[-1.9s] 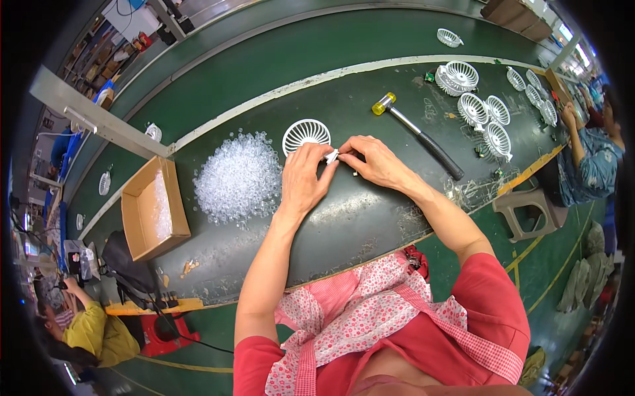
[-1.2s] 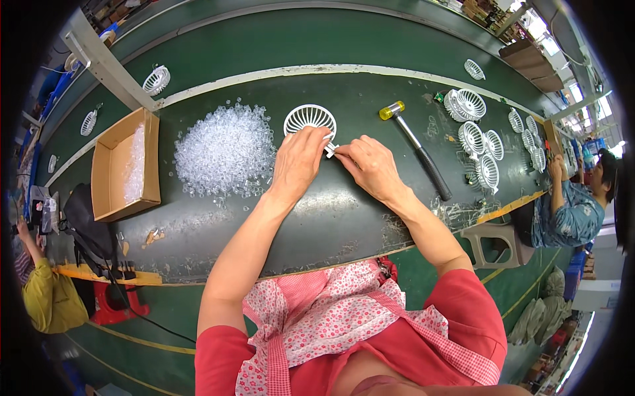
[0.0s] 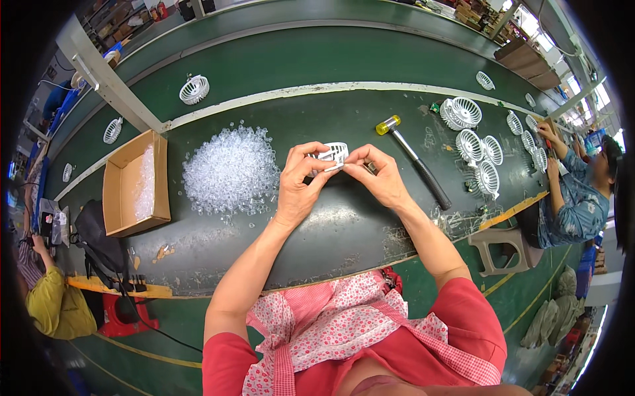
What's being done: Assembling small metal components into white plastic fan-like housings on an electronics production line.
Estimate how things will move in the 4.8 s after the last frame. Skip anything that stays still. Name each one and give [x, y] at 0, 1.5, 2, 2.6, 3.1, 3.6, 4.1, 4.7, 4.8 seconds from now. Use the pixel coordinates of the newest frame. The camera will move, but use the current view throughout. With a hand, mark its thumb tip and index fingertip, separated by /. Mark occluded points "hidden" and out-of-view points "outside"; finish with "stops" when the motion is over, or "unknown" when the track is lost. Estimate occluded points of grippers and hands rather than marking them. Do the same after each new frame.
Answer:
yellow-headed mallet: [415, 158] [415, 158] [415, 158] [395, 165] [427, 150] stops
white plastic fan housing: [328, 156] [336, 163] [335, 164] [338, 163] [333, 167] [329, 168] [324, 183] stops
left hand: [334, 173]/[332, 166] [343, 184]/[340, 160] [340, 184]/[339, 160] [342, 185]/[341, 163] [294, 179]/[292, 168] [302, 166]/[302, 163] [304, 152]/[308, 144] [316, 160]/[319, 149] [314, 160]/[316, 153]
right hand: [346, 166]/[346, 162] [356, 152]/[358, 147] [367, 152]/[367, 141] [384, 150]/[381, 138] [363, 145]/[360, 134] [348, 146]/[347, 142] [338, 159]/[335, 151] stops

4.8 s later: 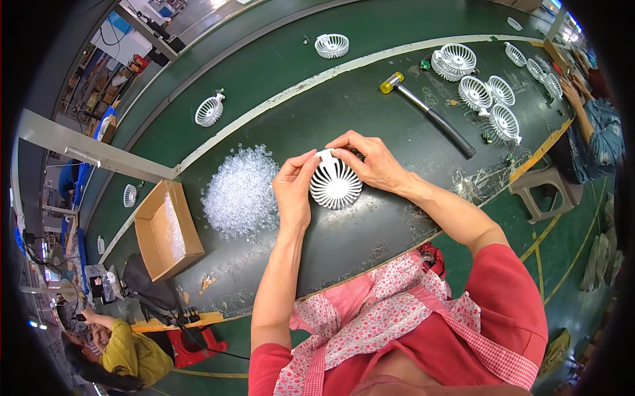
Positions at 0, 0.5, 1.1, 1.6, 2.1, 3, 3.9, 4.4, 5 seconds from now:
yellow-headed mallet: [430, 112] [430, 112] [430, 112] [430, 112] [430, 112] [430, 112] [430, 112] [430, 112] [401, 117]
white plastic fan housing: [335, 183] [332, 173] [451, 25] stops
white plastic fan housing: [332, 46] [332, 46] [369, 33] [334, 49] [332, 133] [301, 148] [339, 144] [336, 151] [333, 152]
left hand: [316, 160]/[316, 152] [308, 154]/[309, 141] [342, 162]/[336, 147] [321, 158]/[318, 143] [334, 166]/[343, 149] [321, 162]/[321, 154] [338, 163]/[321, 142] [348, 171]/[341, 150] [349, 170]/[343, 150]
right hand: [337, 151]/[335, 146] [335, 130]/[327, 130] [357, 49]/[362, 35] [357, 69]/[354, 63] [353, 125]/[341, 126] [338, 163]/[341, 158] [349, 122]/[349, 123] [400, 121]/[396, 101] [390, 114]/[382, 101]

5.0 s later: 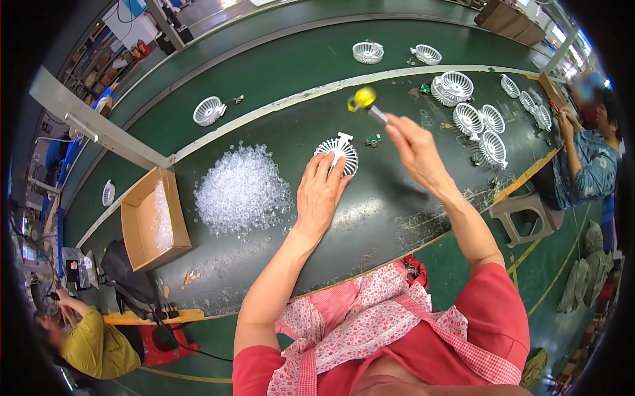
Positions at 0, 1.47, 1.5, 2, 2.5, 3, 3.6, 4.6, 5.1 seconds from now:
yellow-headed mallet: [402, 134] [418, 135] stops
white plastic fan housing: [336, 158] [345, 160] [345, 160] [344, 162] [349, 162] [348, 179] [354, 179] [367, 181] [358, 52]
left hand: [345, 179]/[342, 159] [298, 175]/[295, 169] [300, 179]/[297, 172] [311, 191]/[310, 186] [318, 199]/[317, 196] [299, 161]/[300, 153] [314, 164]/[313, 153] [315, 164]/[315, 157] [348, 183]/[340, 156]
right hand: [392, 130]/[385, 118] [353, 136]/[354, 135] [353, 136]/[353, 135] [351, 136]/[350, 134] [350, 140]/[349, 136] [338, 155]/[336, 148] [336, 157]/[335, 151] [337, 158]/[338, 154] [319, 83]/[319, 73]

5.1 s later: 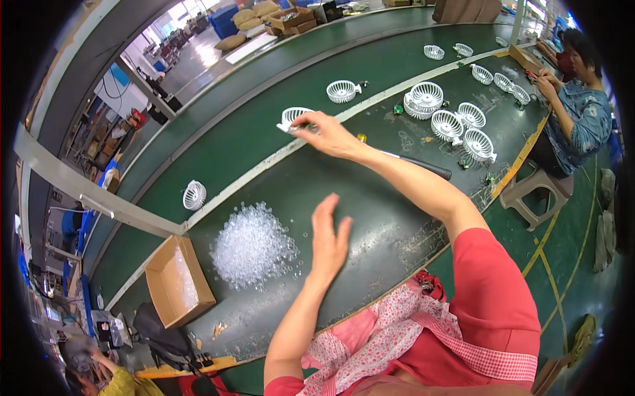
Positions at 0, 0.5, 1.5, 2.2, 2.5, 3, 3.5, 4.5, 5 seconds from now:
yellow-headed mallet: [403, 158] [403, 158] [403, 158] [403, 158] [403, 158] [403, 158] [403, 158] [380, 187] [399, 150]
white plastic fan housing: [342, 91] [360, 87] [302, 206] [288, 217] [280, 215] [290, 213] [324, 212] [323, 216] [326, 217]
left hand: [345, 221]/[332, 198] [340, 215]/[320, 193] [332, 216]/[322, 196] [324, 216]/[322, 207] [320, 216]/[318, 209] [326, 213]/[320, 213] [332, 213]/[314, 196] [347, 222]/[336, 206] [296, 222]/[292, 217]
right hand: [297, 135]/[296, 125] [358, 98]/[356, 93] [343, 210]/[323, 181] [337, 203]/[337, 200] [334, 214]/[332, 209] [332, 207]/[329, 206] [334, 181]/[336, 180] [362, 183]/[356, 172] [343, 187]/[336, 179]

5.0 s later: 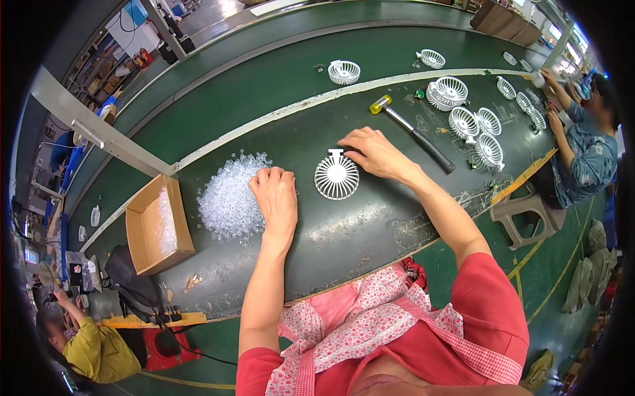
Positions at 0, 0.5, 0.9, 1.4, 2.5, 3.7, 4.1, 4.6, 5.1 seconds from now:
white plastic fan housing: [336, 177] [334, 182] [332, 190] [340, 193] [361, 65] stops
white plastic fan housing: [343, 72] [343, 72] [343, 72] [343, 72] [411, 60] [323, 159] [299, 166] [312, 164] [349, 168]
left hand: [293, 181]/[290, 174] [304, 166]/[306, 159] [310, 168]/[313, 159] [320, 175]/[319, 167] [337, 184]/[327, 161] [336, 185]/[341, 171] [328, 179]/[330, 165] [337, 170]/[333, 167] [347, 168]/[334, 152]
right hand: [349, 155]/[343, 145] [338, 158]/[337, 152] [333, 168]/[331, 160] [333, 171]/[331, 165] [396, 74]/[403, 62] [346, 151]/[333, 140] [340, 171]/[340, 167] [350, 159]/[344, 158] [366, 140]/[364, 141]

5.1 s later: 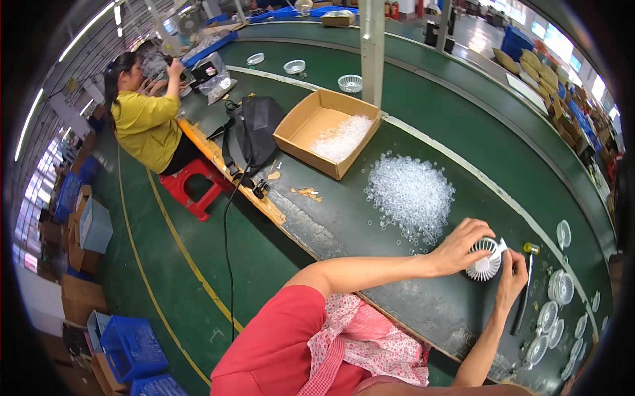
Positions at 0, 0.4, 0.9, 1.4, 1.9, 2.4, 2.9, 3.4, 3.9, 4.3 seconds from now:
yellow-headed mallet: [527, 287] [527, 287] [527, 283] [509, 285] [531, 286] stops
white plastic fan housing: [483, 258] [474, 253] [472, 255] [470, 257] [468, 257] [463, 257] [457, 258] [456, 267] [456, 260] [455, 266]
left hand: [484, 257]/[490, 240] [464, 270]/[476, 251] [465, 271]/[477, 255] [465, 269]/[475, 253] [439, 233]/[442, 228] [467, 227]/[469, 223] [467, 235]/[472, 230] [469, 245]/[474, 240] [469, 234]/[471, 232] [471, 238]/[473, 238]
right hand: [506, 254]/[504, 253] [493, 264]/[501, 251] [524, 279]/[531, 268] [502, 274]/[508, 262] [493, 251]/[496, 243] [486, 247]/[488, 242] [481, 247]/[484, 244] [478, 250]/[479, 245] [483, 250]/[483, 247] [477, 248]/[477, 244]

